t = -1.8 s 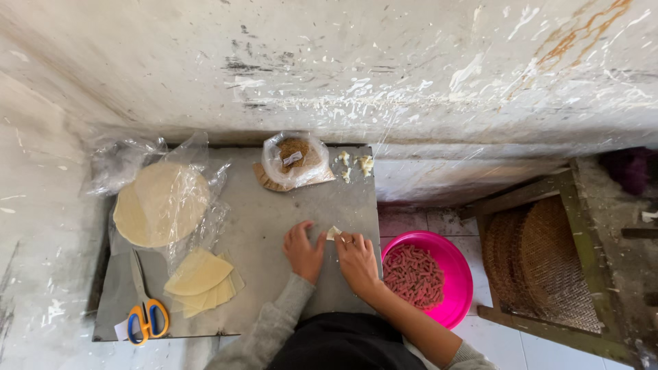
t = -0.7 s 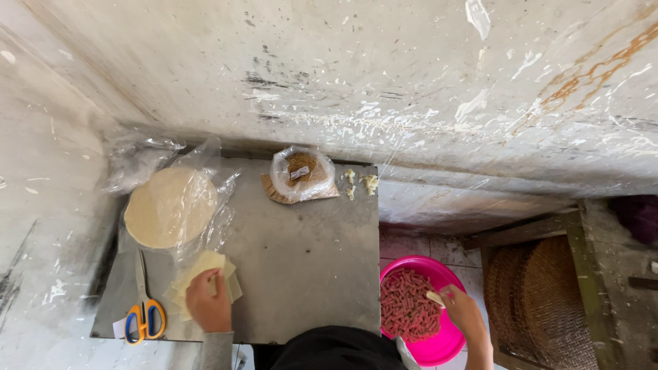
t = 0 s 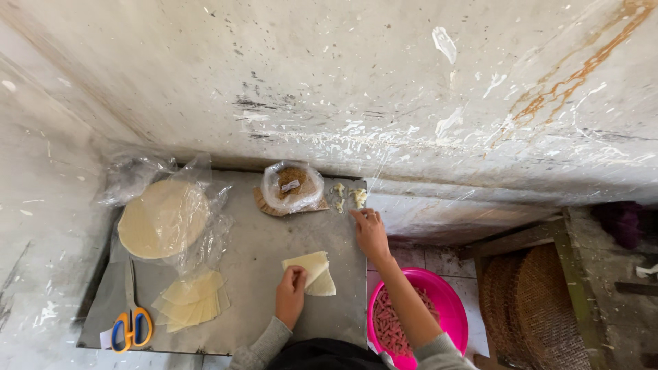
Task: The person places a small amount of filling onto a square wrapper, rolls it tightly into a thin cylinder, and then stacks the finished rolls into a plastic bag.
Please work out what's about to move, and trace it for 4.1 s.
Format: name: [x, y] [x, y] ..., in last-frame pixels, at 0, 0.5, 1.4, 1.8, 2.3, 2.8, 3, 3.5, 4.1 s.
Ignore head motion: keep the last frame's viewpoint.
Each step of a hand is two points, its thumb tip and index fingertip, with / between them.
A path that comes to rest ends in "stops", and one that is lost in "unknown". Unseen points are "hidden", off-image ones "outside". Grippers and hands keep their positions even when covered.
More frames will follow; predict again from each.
pale wedge-shaped pastry wrapper: [317, 275] [331, 283] [320, 257] [322, 257] [322, 257] [315, 262] [314, 260] [321, 264] [320, 264]
pale wedge-shaped pastry wrapper: [301, 265] [274, 257] stops
left hand: [304, 273]/[304, 272] [314, 272]/[313, 266] [299, 257]/[289, 252] [308, 258]/[298, 256] [310, 258]/[294, 249] [308, 262]/[295, 251] stops
right hand: [359, 223]/[351, 210] [362, 216]/[349, 206] [360, 220]/[344, 204] [362, 233]/[339, 220] [353, 236]/[332, 228] [332, 258]/[318, 237] [331, 265]/[314, 244] [343, 215]/[330, 211] [307, 176]/[296, 168]

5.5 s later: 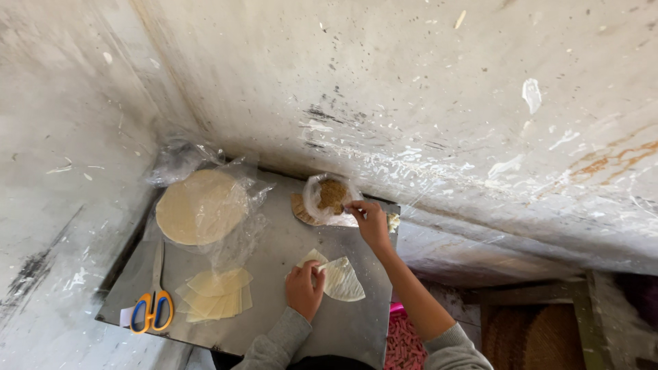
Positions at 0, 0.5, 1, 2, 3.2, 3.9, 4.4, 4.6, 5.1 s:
pale wedge-shaped pastry wrapper: [342, 281] [336, 278] [336, 279] [338, 288] [330, 282] [330, 281] stops
small clear plastic spoon: [344, 210] [338, 275] [342, 273] [319, 201] stops
left hand: [322, 272]/[318, 265] [319, 273]/[313, 263] [316, 273]/[311, 263] [324, 307]/[321, 292] [318, 297]/[317, 284] [321, 301]/[319, 290] [321, 283]/[316, 279] [323, 291]/[315, 288] [322, 290]/[320, 286]
right hand: [351, 209]/[349, 204] [349, 277]/[342, 272] [355, 274]/[349, 269] [348, 238]/[350, 224] [339, 300]/[331, 287] [331, 313]/[333, 293] [331, 289]/[335, 288] [333, 286]/[342, 281] [333, 292]/[334, 286]

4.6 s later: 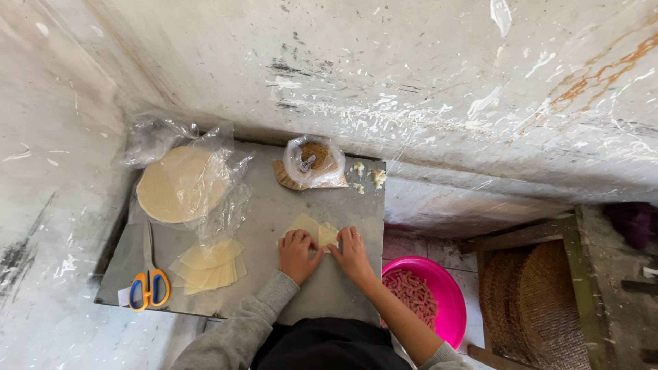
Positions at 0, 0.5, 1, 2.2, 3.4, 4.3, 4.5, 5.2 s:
pale wedge-shaped pastry wrapper: [327, 236] [327, 236] [328, 233] [327, 228] [322, 224] [358, 228] [365, 231] hidden
pale wedge-shaped pastry wrapper: [303, 225] [303, 225] [303, 225] [303, 225] [303, 225] [331, 251] [350, 270] [358, 261]
left hand: [323, 250]/[314, 249] [322, 249]/[319, 246] [322, 239]/[318, 237] [322, 227]/[320, 225] [289, 243]/[276, 239] [305, 246]/[302, 245] [332, 261]/[328, 261] [331, 264]/[325, 263]
right hand: [331, 245]/[340, 239] [332, 250]/[333, 244] [333, 241]/[332, 237] [335, 232]/[333, 227] [337, 233]/[328, 221] [371, 233]/[363, 229] [379, 235]/[370, 230] [378, 252]/[369, 234]

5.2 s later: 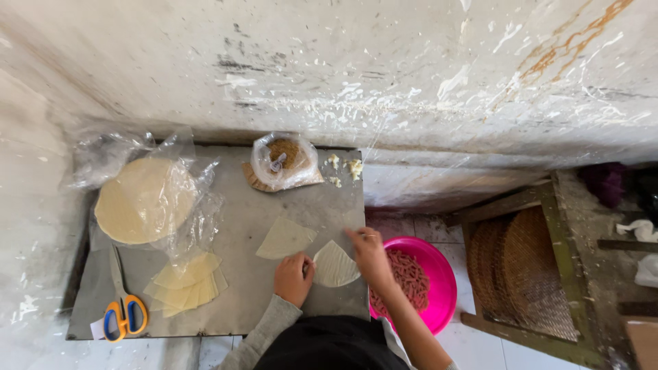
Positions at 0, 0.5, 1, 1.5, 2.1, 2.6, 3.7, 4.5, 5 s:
pale wedge-shaped pastry wrapper: [335, 266] [330, 272] [327, 250] stops
left hand: [314, 265]/[308, 265] [313, 270]/[308, 270] [310, 252]/[306, 253] stops
right hand: [360, 247]/[349, 229] [333, 240]/[312, 226] [359, 201]/[337, 181] [352, 194]/[332, 178] [353, 213]/[325, 202] [348, 240]/[329, 225] [362, 199]/[343, 181] [356, 218]/[335, 214] [351, 246]/[327, 232]

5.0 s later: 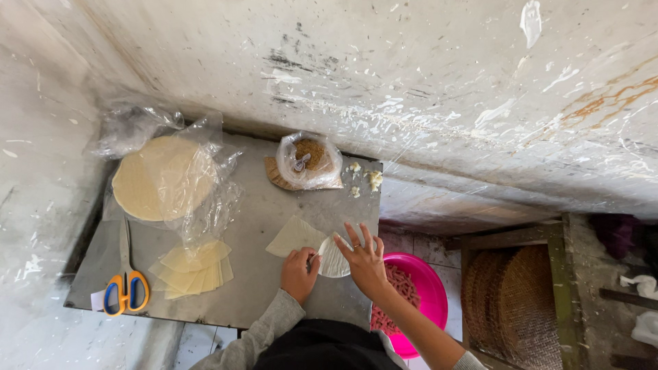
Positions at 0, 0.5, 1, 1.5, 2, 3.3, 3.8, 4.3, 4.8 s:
small clear plastic spoon: [301, 162] [301, 162] [301, 162] [301, 162] [306, 161] [327, 144] [326, 155] [343, 248] [337, 257]
left hand: [319, 257]/[315, 256] [319, 258]/[314, 257] [319, 258]/[314, 257] [321, 259]/[315, 257] [304, 213]/[281, 189] [288, 170]/[279, 148] [306, 244]/[304, 232] [307, 260]/[304, 250] [310, 262]/[302, 250]
right hand: [359, 255]/[337, 237] [361, 259]/[341, 239] [343, 261]/[331, 239] [356, 217]/[349, 209] [317, 154]/[311, 151] [331, 145]/[329, 139] [331, 158]/[329, 151] [350, 251]/[347, 244] [355, 269]/[342, 256]

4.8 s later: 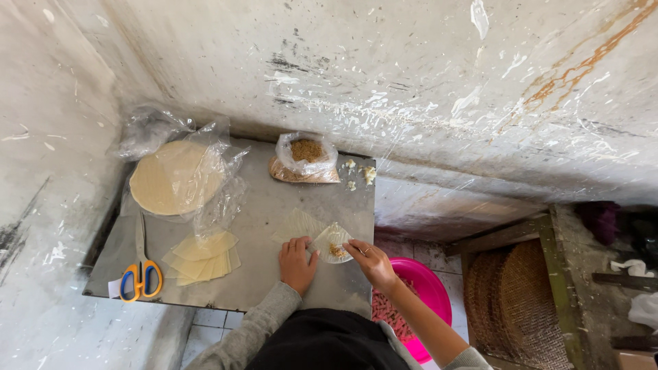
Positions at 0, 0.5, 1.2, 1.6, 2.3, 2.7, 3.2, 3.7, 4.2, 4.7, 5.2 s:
small clear plastic spoon: [342, 245] [342, 172] [313, 151] stops
left hand: [317, 253]/[309, 241] [317, 251]/[308, 241] [322, 253]/[318, 242] [330, 261]/[321, 241] [318, 249]/[310, 247] [328, 254]/[324, 244] [336, 255]/[336, 248] [332, 256]/[332, 234] [327, 248]/[322, 233] [330, 250]/[328, 235] [329, 249]/[329, 245]
right hand: [359, 257]/[347, 243] [350, 179]/[350, 171] [352, 241]/[360, 232] [351, 249]/[361, 238] [354, 244]/[361, 234] [355, 250]/[364, 237] [350, 252]/[360, 239] [343, 251]/[351, 237] [342, 252]/[340, 245] [347, 258]/[342, 249] [339, 264]/[342, 248]

